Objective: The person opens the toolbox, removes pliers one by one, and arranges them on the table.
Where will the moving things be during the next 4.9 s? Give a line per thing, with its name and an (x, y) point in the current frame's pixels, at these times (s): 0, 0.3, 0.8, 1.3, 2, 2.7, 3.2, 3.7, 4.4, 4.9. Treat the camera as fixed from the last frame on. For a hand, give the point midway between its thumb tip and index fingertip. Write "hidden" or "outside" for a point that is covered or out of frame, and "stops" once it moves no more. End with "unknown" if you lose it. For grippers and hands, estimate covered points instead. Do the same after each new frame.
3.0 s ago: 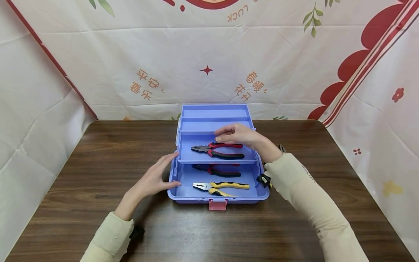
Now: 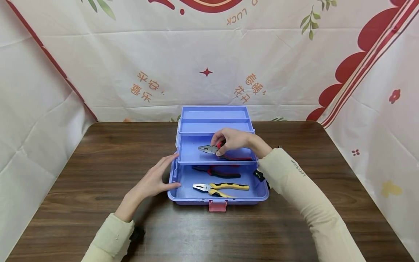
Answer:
red and black pliers: (223, 151) (225, 146) (237, 135) (257, 137) (280, 141) (297, 153) (305, 159) (305, 162) stops
right hand: (221, 151) (222, 145) (235, 132) (257, 130) (281, 135) (299, 147) (308, 153) (306, 159) (307, 160) (303, 140)

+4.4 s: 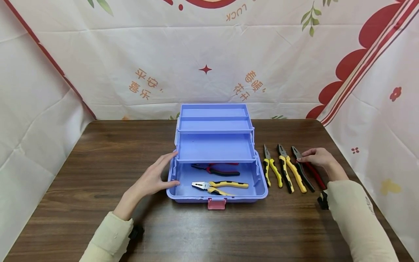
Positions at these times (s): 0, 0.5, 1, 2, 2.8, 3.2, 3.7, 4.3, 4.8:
right hand: (307, 158) (303, 138) (255, 134) (204, 173) (211, 185) (212, 187) (214, 190) stops

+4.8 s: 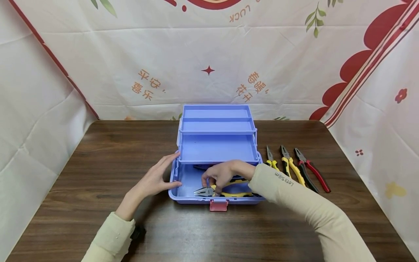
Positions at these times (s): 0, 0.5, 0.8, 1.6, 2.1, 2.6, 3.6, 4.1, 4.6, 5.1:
yellow and black pliers: (219, 190) (222, 185) (233, 175) (282, 164) (306, 160) (326, 158) (323, 163) stops
right hand: (216, 193) (218, 187) (229, 176) (276, 162) (303, 156) (325, 153) (322, 157) unknown

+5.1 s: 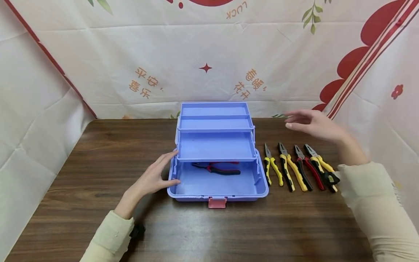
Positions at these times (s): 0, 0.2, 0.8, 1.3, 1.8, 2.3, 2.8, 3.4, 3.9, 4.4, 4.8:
red and black pliers: (215, 167) (215, 167) (215, 167) (215, 167) (215, 167) (215, 167) (211, 167) (214, 172) (213, 180) stops
right hand: (292, 121) (272, 122) (236, 134) (217, 146) (206, 163) (205, 182) (205, 177) (210, 174) (210, 182) (210, 181) (211, 185)

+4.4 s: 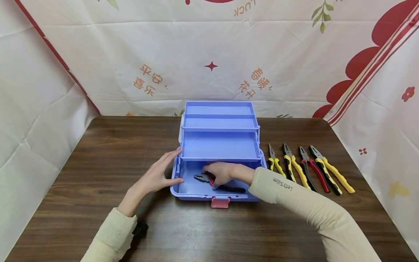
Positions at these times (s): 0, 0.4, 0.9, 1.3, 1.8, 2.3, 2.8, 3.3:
red and black pliers: (217, 180) (218, 182) (219, 183) (218, 184) (219, 184) (237, 171) (281, 156) (317, 154)
right hand: (213, 181) (214, 185) (214, 186) (215, 187) (214, 187) (232, 172) (275, 155) (313, 150)

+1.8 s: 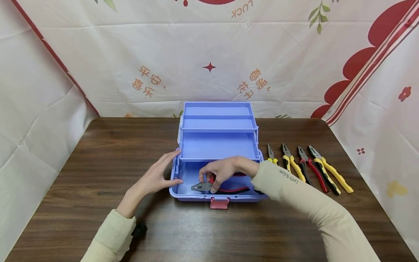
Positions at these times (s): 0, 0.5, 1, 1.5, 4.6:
red and black pliers: (217, 185) (235, 171) (280, 156) (315, 153) (338, 165)
right hand: (213, 188) (231, 173) (273, 155) (311, 150) (339, 152)

